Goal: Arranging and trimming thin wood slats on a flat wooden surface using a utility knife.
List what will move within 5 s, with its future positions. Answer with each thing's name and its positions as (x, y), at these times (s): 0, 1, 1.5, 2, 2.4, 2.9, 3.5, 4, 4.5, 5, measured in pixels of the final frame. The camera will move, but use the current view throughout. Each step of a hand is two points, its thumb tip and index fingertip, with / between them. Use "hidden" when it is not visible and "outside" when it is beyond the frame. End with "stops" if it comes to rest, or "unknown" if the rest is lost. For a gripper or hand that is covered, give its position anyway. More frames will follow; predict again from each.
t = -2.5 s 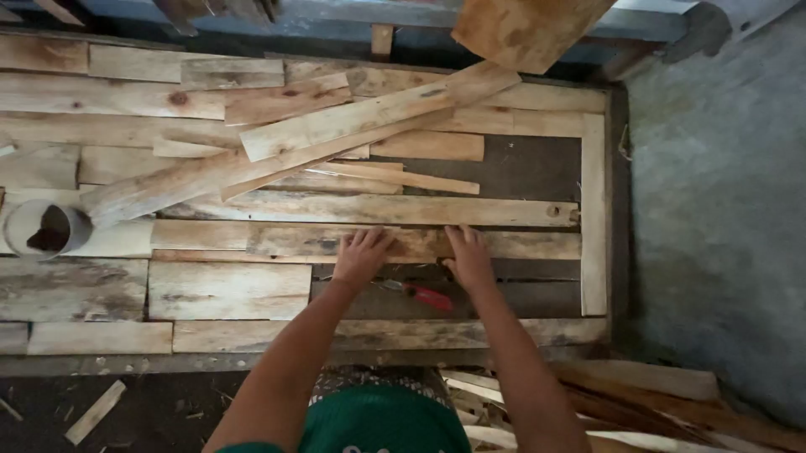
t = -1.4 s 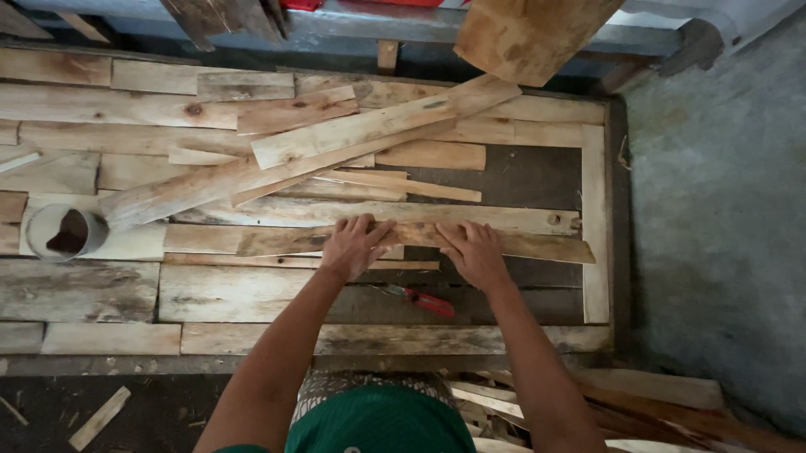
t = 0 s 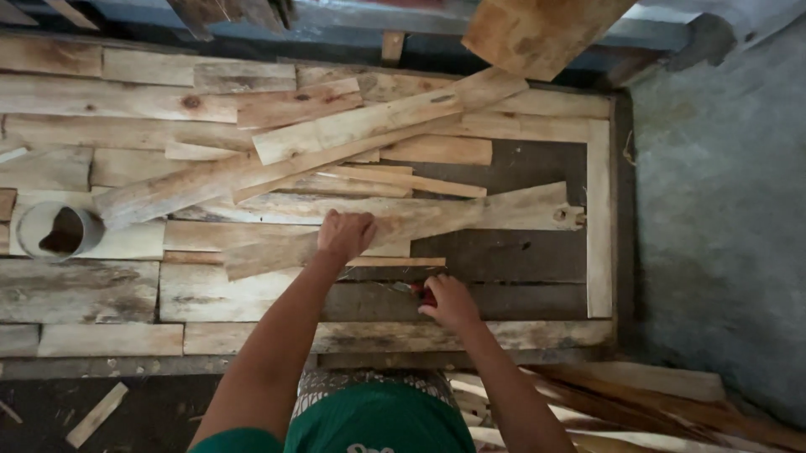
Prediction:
red utility knife: (422, 293) (416, 235) (439, 241) (440, 254) (462, 281) (450, 290) (372, 301) (338, 312) (335, 306) (331, 309)
brown mottled wood slat: (401, 224) (398, 227) (408, 226) (412, 226) (431, 257) (421, 262) (353, 283) (342, 286) stops
left hand: (374, 226)/(366, 229) (377, 227)/(365, 227) (380, 239)/(376, 226) (377, 236)/(377, 221) (411, 267)/(406, 245) (399, 277)/(391, 260) (325, 308)/(319, 288) (311, 312)/(315, 293) (311, 307)/(315, 289) (307, 309)/(315, 282)
right hand: (419, 309)/(429, 291) (411, 242)/(417, 229) (430, 246)/(434, 241) (432, 261)/(439, 254) (455, 289)/(459, 282) (446, 299)/(449, 286) (373, 315)/(376, 297) (345, 330)/(341, 298) (340, 324)/(338, 289) (334, 328)/(335, 291)

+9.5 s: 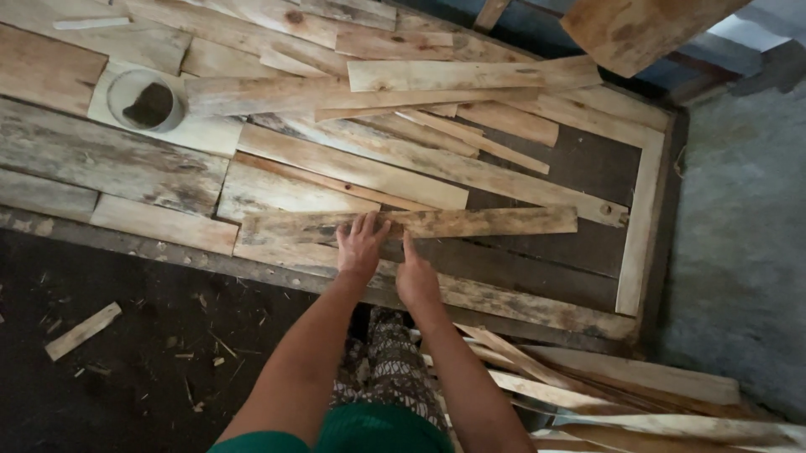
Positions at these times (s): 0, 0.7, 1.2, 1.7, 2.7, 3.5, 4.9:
red utility knife: hidden hidden (406, 243) (415, 252) (431, 267) (468, 266) (468, 266)
brown mottled wood slat: (409, 224) (411, 228) (410, 227) (412, 227) (414, 231) (470, 216) (579, 229)
left hand: (369, 248)/(387, 221) (370, 250)/(387, 224) (369, 252)/(387, 224) (369, 251)/(388, 225) (385, 243)/(391, 216) (443, 233)/(449, 201) (441, 202)/(454, 167)
right hand: (402, 266)/(409, 231) (407, 289)/(413, 256) (407, 261)/(414, 230) (403, 266)/(413, 232) (442, 273)/(445, 275) (463, 223)/(456, 226) (495, 198)/(486, 199)

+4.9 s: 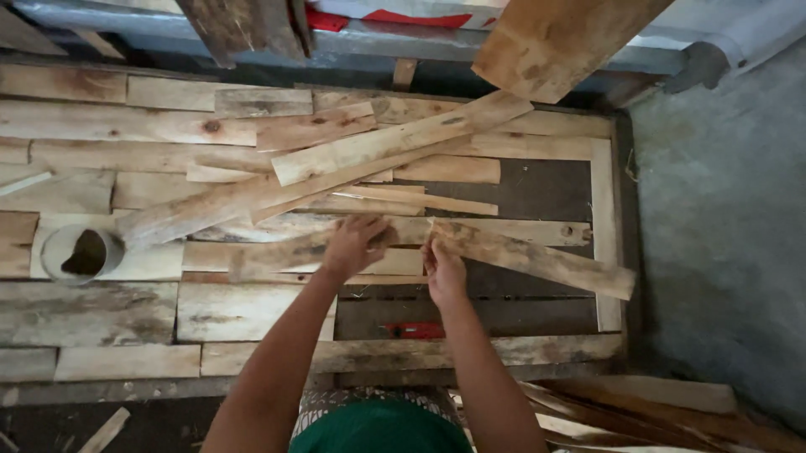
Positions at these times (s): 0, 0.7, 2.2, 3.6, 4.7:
red utility knife: (416, 330) (416, 330) (404, 334) (481, 271) (482, 301)
brown mottled wood slat: (529, 258) (474, 257) (372, 274) (366, 261) (367, 266)
short dark-stained slat offcut: (325, 247) (297, 226) stops
left hand: (384, 257)/(388, 220) (384, 218)/(390, 219) (431, 281)/(432, 243) (440, 287)/(453, 266) (445, 289)/(456, 270)
right hand: (439, 240)/(430, 241) (391, 281)/(390, 267) (417, 337)/(418, 324) (474, 294)/(483, 264) (478, 330)/(484, 298)

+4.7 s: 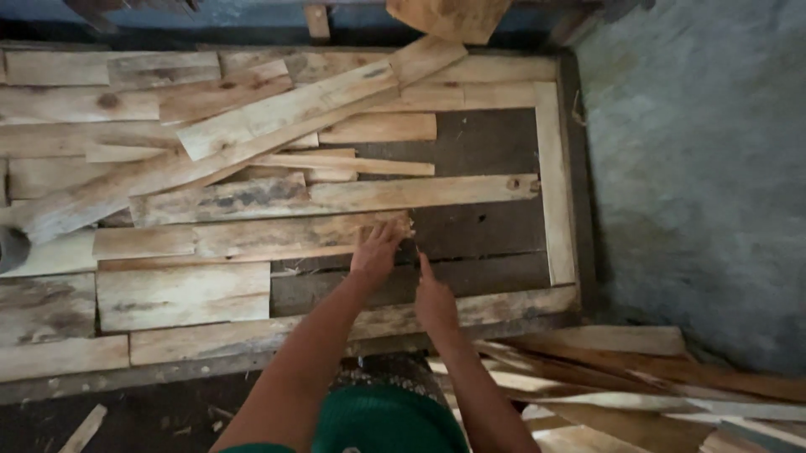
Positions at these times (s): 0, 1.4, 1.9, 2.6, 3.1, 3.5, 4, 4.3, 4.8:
red utility knife: (419, 258) (437, 263) (447, 228) (423, 224) (417, 253) (418, 284) stops
brown mottled wood slat: (305, 235) (305, 235) (297, 229) (278, 216) (310, 223) (344, 228) (421, 224) (435, 221) (449, 223)
left hand: (390, 251)/(401, 231) (389, 249)/(398, 231) (369, 233)/(369, 203) (349, 219)/(341, 184) (379, 231)/(376, 198) (413, 238)/(414, 207) (389, 248)/(389, 220) (394, 246)/(399, 219) (408, 241)/(411, 216)
right hand: (421, 289)/(426, 255) (437, 276)/(440, 267) (449, 239)/(449, 239) (427, 238)/(423, 239) (429, 261)/(431, 256) (429, 234)/(419, 231) (496, 222)/(488, 223) (497, 225)/(494, 228) (434, 235)/(441, 210)

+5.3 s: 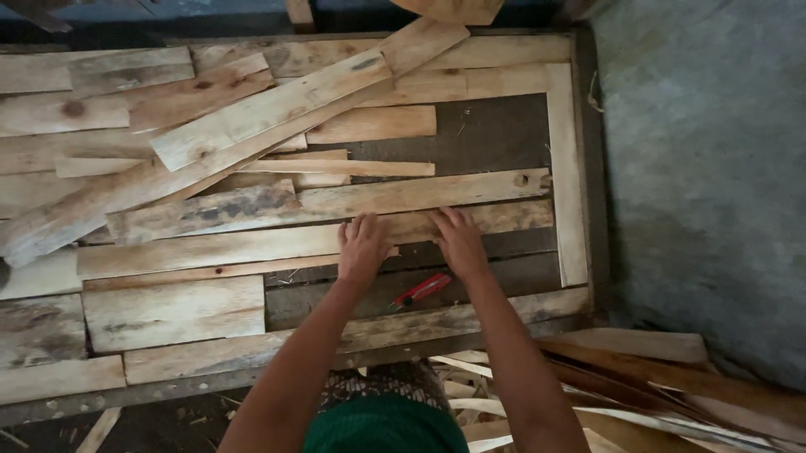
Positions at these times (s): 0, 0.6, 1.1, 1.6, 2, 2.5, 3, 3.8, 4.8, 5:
left hand: (388, 245)/(386, 219) (393, 246)/(394, 220) (348, 255)/(344, 229) (342, 253)/(344, 231) (343, 252)/(345, 235) (345, 251)/(348, 233) (348, 252)/(349, 233) (343, 252)/(340, 230) (357, 252)/(358, 230) (356, 253)/(358, 229)

